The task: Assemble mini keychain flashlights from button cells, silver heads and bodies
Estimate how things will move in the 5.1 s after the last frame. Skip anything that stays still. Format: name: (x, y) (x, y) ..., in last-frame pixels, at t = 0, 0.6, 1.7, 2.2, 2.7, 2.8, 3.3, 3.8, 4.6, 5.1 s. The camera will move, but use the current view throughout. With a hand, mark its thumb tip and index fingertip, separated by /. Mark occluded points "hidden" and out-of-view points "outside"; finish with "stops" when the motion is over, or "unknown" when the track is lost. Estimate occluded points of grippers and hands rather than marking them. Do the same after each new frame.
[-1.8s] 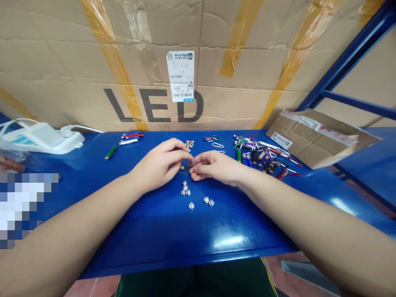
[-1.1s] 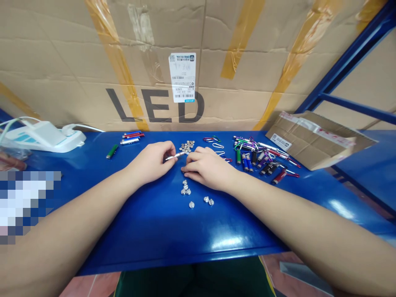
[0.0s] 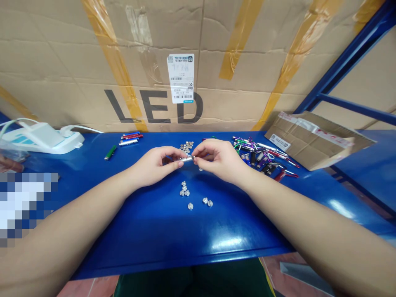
silver flashlight body: (183, 160) (184, 161) (184, 163) (181, 158) (170, 146) (168, 146) (170, 150) (168, 151) (179, 158) (179, 159)
left hand: (187, 162)/(188, 159) (187, 164)/(188, 161) (185, 166)/(187, 163) (183, 160)/(190, 160) (174, 148)/(170, 146) (172, 147)/(167, 145) (173, 151)/(167, 149) (173, 153)/(167, 150) (181, 161)/(174, 159) (181, 162)/(174, 160)
right hand: (194, 160)/(193, 158) (193, 162)/(193, 160) (204, 164)/(198, 167) (194, 159)/(189, 157) (192, 163)/(184, 162) (189, 163)/(183, 160) (196, 158)/(191, 155) (208, 151)/(197, 148) (207, 155)/(201, 158) (214, 171)/(208, 174)

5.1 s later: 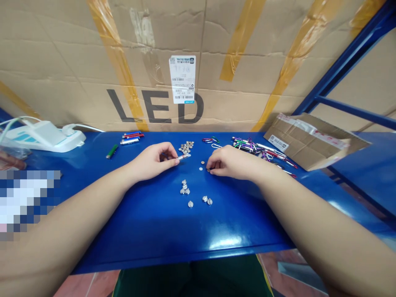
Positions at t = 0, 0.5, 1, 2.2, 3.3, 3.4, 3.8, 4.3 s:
silver flashlight body: (179, 158) (184, 163) (186, 165) (183, 158) (187, 166) (187, 166) (185, 158) (187, 151)
left hand: (182, 161)/(175, 159) (184, 166)/(184, 162) (187, 168)/(187, 164) (183, 160)/(188, 158) (183, 164)/(193, 166) (183, 163)/(192, 165) (180, 156)/(183, 153) (184, 158)/(177, 152)
right hand: (214, 171)/(208, 173) (210, 176)/(208, 179) (198, 166)/(194, 166) (194, 164)/(189, 158) (192, 175)/(185, 169) (191, 176)/(185, 169) (190, 171)/(191, 164) (193, 154)/(201, 150)

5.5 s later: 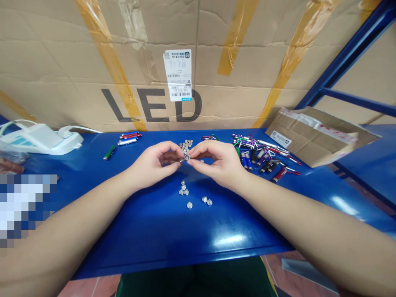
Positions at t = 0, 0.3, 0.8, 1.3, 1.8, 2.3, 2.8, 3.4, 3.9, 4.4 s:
left hand: (183, 166)/(181, 158) (183, 165)/(185, 160) (175, 158)/(184, 154) (173, 156)/(189, 155) (171, 152)/(182, 151) (177, 155)/(182, 151) (178, 157)/(183, 152) (180, 157)/(183, 151) (182, 158)/(184, 152) (184, 160)/(187, 154)
right hand: (188, 160)/(190, 160) (187, 164)/(188, 167) (189, 166)/(190, 155) (189, 165)/(185, 158) (188, 164)/(191, 156) stops

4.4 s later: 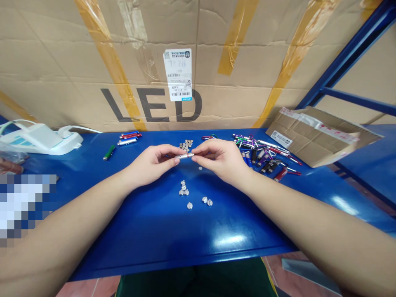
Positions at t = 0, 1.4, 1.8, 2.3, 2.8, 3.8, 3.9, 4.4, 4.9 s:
left hand: (184, 160)/(187, 154) (181, 160)/(186, 156) (176, 155)/(189, 156) (173, 151)/(184, 150) (176, 152)/(183, 151) (180, 155)/(181, 150) stops
right hand: (192, 158)/(192, 155) (189, 167)/(189, 158) (190, 167)/(186, 160) (193, 166)/(195, 158) (195, 160)/(196, 153) (202, 158)/(202, 157) (209, 160)/(206, 160) (209, 167)/(203, 171) (198, 160)/(200, 157)

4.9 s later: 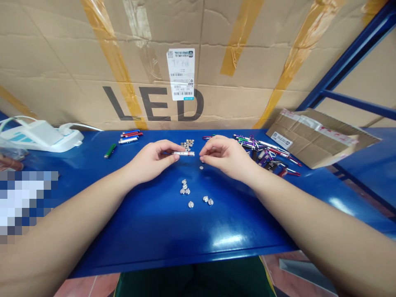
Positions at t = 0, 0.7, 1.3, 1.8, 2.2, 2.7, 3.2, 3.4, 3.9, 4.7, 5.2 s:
silver flashlight body: (184, 153) (186, 156) (186, 153) (186, 153) (187, 156) (186, 163) (187, 153) (188, 155) (182, 152) stops
left hand: (183, 155)/(185, 151) (184, 158)/(186, 154) (187, 157)/(187, 152) (187, 157)/(187, 152) (187, 161)/(187, 156) (185, 163)/(188, 160) (178, 151)/(186, 150) (178, 152)/(189, 152) (178, 152)/(183, 150) (184, 155)/(185, 152) (185, 154)/(185, 150)
right hand: (200, 159)/(202, 157) (196, 161)/(198, 155) (194, 157)/(195, 153) (194, 155)/(194, 152) (194, 158)/(193, 155) (191, 167)/(189, 167) (190, 162)/(190, 153) (190, 162)/(190, 155) (194, 161)/(202, 158) (197, 160)/(200, 156) (197, 159)/(202, 152)

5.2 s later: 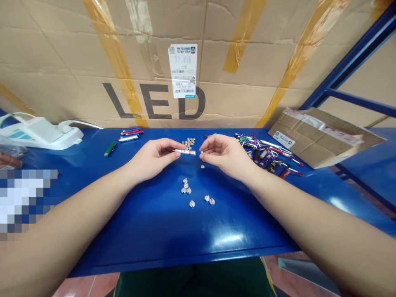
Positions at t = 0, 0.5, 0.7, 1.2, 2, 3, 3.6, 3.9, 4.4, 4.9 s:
left hand: (187, 153)/(186, 149) (189, 153)/(187, 148) (189, 153)/(186, 148) (189, 153)/(185, 150) (189, 161)/(188, 154) (186, 163)/(185, 158) (189, 164)/(189, 160) (189, 164)/(189, 160) (187, 164)/(188, 160) (186, 162)/(186, 160)
right hand: (199, 158)/(203, 151) (194, 155)/(199, 151) (195, 154)/(200, 150) (194, 154)/(199, 150) (194, 157)/(200, 148) (205, 161)/(199, 162) (197, 157)/(193, 161) (198, 156)/(195, 161) (198, 157)/(197, 160) (204, 167)/(199, 169)

